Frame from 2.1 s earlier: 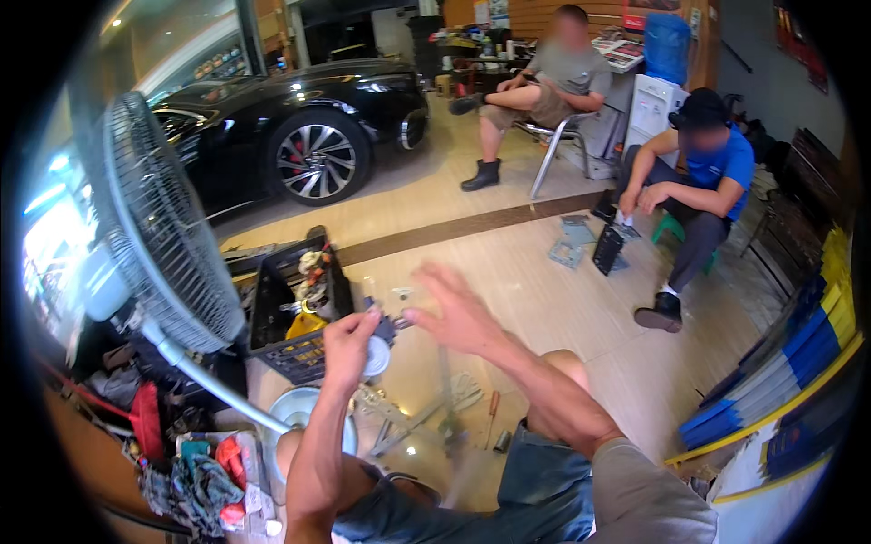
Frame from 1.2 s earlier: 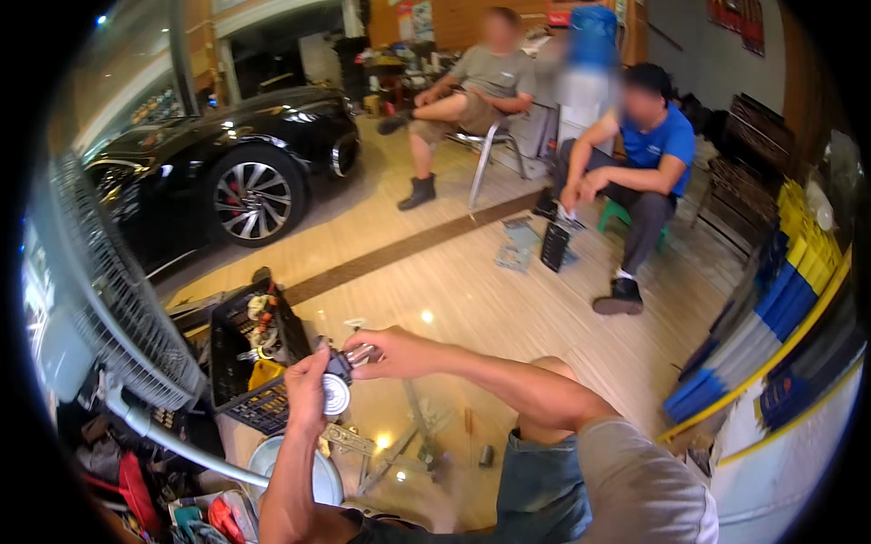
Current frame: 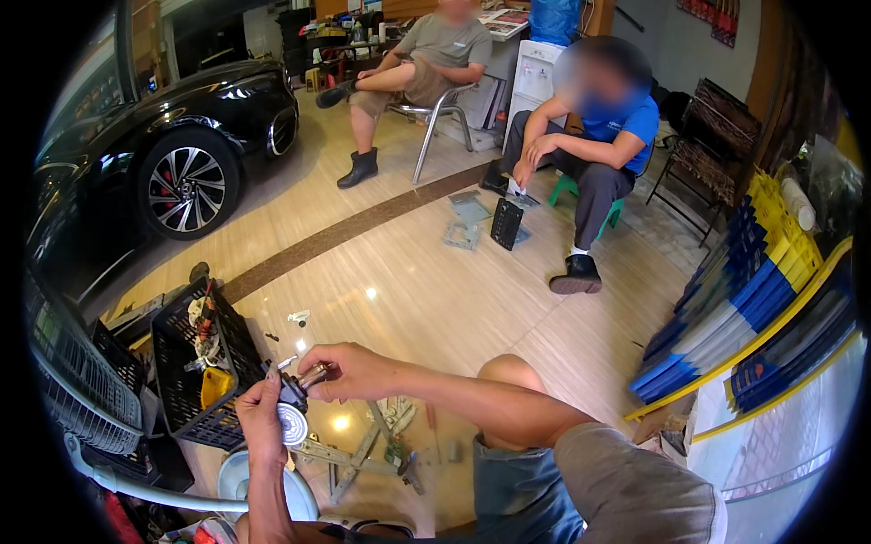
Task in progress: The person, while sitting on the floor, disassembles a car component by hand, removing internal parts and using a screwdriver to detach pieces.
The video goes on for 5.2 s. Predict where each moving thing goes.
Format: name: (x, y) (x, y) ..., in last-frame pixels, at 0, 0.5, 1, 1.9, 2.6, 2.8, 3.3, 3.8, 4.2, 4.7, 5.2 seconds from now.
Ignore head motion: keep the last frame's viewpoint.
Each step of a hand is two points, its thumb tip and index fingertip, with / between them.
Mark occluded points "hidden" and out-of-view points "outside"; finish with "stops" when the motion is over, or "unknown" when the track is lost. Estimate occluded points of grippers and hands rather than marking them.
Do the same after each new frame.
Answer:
left hand: (273, 374)/(287, 390) (274, 371)/(289, 389) (274, 372)/(288, 388) (274, 372)/(287, 385) (281, 368)/(294, 377) stops
right hand: (304, 379)/(309, 379) (308, 374)/(313, 379) (311, 371)/(314, 377) (314, 366)/(316, 376) (329, 374)/(323, 367) (324, 375)/(322, 372) (321, 369)/(318, 368) (326, 371)/(321, 365) (326, 369)/(326, 371) (323, 377)/(320, 372) (322, 376)/(317, 373)

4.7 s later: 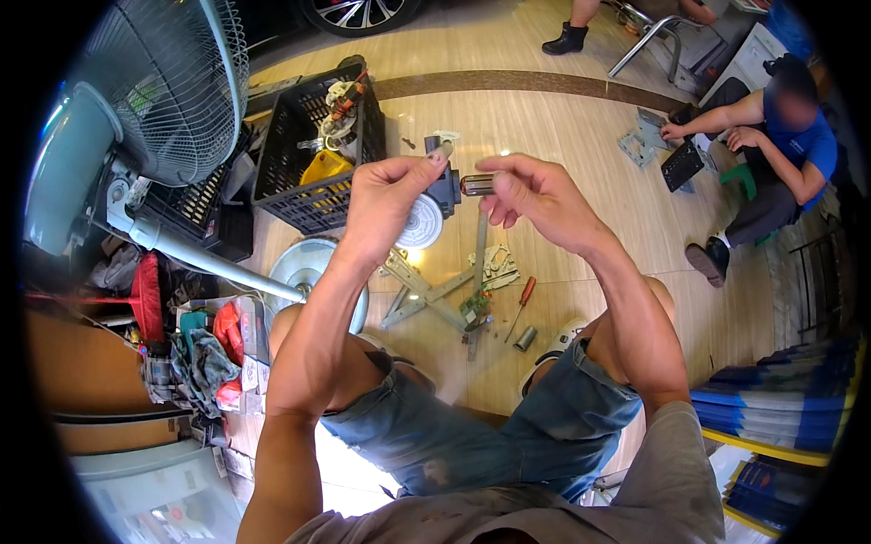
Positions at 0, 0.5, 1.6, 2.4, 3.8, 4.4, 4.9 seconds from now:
black window motor with white gear and exposed rotor: (441, 194) (445, 194) (432, 194) (439, 192) (443, 185) (447, 184) (477, 135)
left hand: (436, 156)/(445, 175) (439, 159)/(445, 176) (426, 155)/(430, 177) (434, 156)/(439, 179) (430, 144)/(437, 168) (443, 145)/(449, 165) (465, 95)/(480, 118)
right hand: (489, 189)/(479, 185) (490, 187)/(479, 183) (477, 179)/(471, 184) (473, 184)/(472, 186) (482, 177)/(472, 174) (479, 181)/(476, 162) (545, 396)/(590, 350)

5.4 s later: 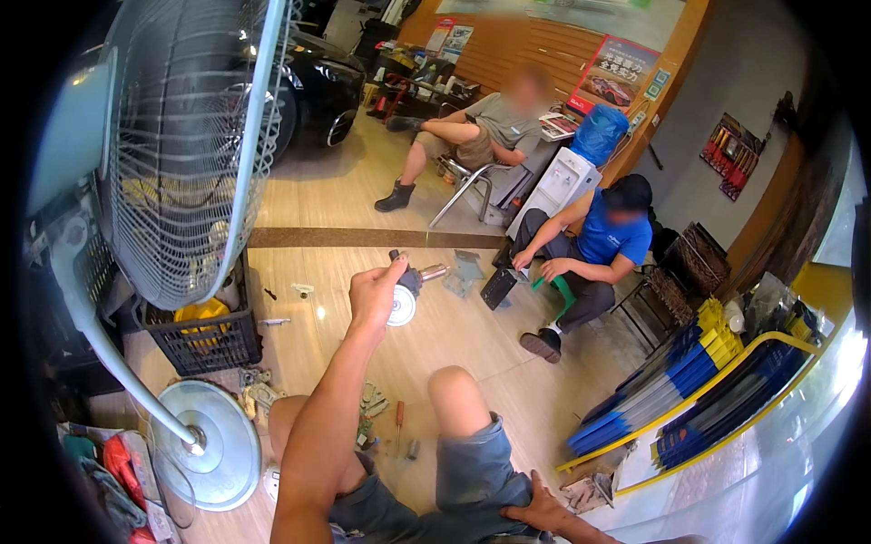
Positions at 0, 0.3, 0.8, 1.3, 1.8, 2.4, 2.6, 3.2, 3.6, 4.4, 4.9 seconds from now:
black window motor with white gear and exposed rotor: (408, 287) (402, 282) (424, 282) (413, 290) (399, 296) (387, 302) (387, 302) (383, 298) (381, 316) (373, 314) (369, 313)
left hand: (401, 257)/(407, 276) (398, 257)/(405, 275) (419, 254)/(423, 273) (412, 261)/(413, 281) (392, 266)/(396, 286) (387, 272)/(391, 292) (385, 271)/(389, 292) (381, 270)/(385, 291) (383, 289)/(385, 306) (373, 288)/(375, 303) (370, 286)/(370, 304)
right hand: (497, 513)/(539, 472) (503, 486)/(548, 466) (514, 485)/(514, 481) (523, 507)/(520, 503) (513, 512)/(510, 516) (501, 514)/(493, 515) (503, 508)/(499, 510) (525, 510)/(513, 514) (501, 506)/(501, 514) (506, 518)/(491, 488) (495, 514)/(492, 481)

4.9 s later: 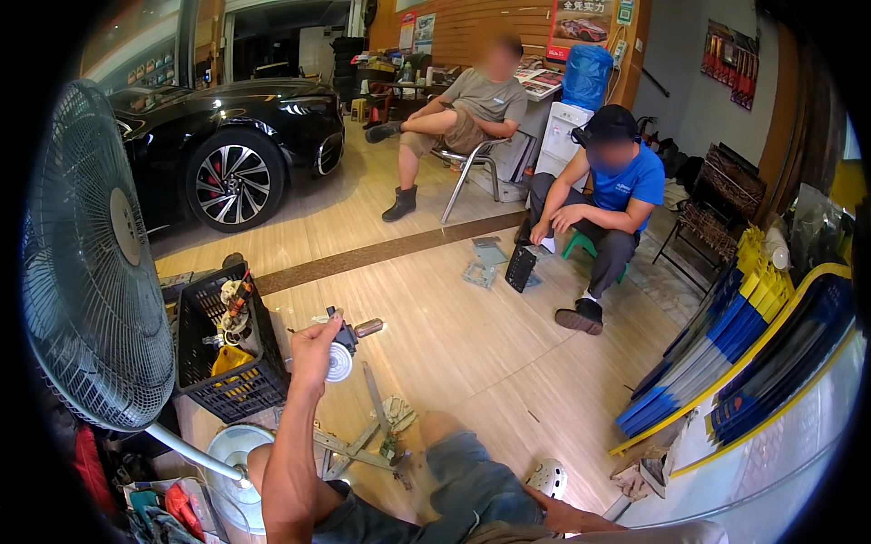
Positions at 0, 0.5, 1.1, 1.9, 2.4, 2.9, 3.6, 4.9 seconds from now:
black window motor with white gear and exposed rotor: (344, 343) (348, 336) (341, 335) (339, 339) (349, 352) (343, 344) (378, 347) (365, 359)
left hand: (337, 317)/(345, 334) (339, 309)/(350, 326) (327, 303)/(340, 322) (332, 310)/(343, 322) (344, 323)/(354, 336) (320, 315)/(348, 328) (350, 319)/(385, 335) (351, 328)/(370, 348)
right hand: (528, 518)/(525, 484) (543, 512)/(542, 486) (563, 511)/(555, 500) outside/(551, 506) (571, 505)/(572, 496) (399, 327)/(389, 300) (399, 351)/(392, 325) (387, 352)/(386, 328)

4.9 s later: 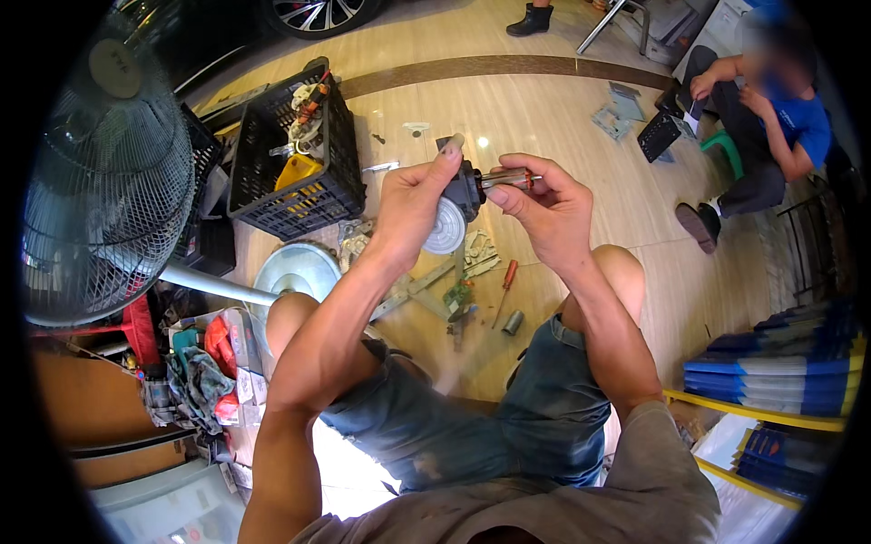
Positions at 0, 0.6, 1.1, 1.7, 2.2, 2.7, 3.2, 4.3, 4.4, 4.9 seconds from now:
black window motor with white gear and exposed rotor: (460, 196) (453, 180) (459, 180) (449, 174) (437, 165) (437, 185) (423, 215) (450, 207) (450, 206) (440, 206)
left hand: (449, 148)/(469, 181) (447, 135)/(462, 166) (453, 135)/(468, 165) (442, 130)/(459, 159) (419, 114)/(443, 150) (424, 136)/(446, 169) (422, 173)/(432, 199) (456, 166)/(459, 195) (455, 165)/(460, 195) (446, 162)/(450, 194)
right hand: (494, 194)/(501, 158) (546, 157)/(524, 148) (538, 164)/(529, 159) (526, 161)/(520, 145) unknown

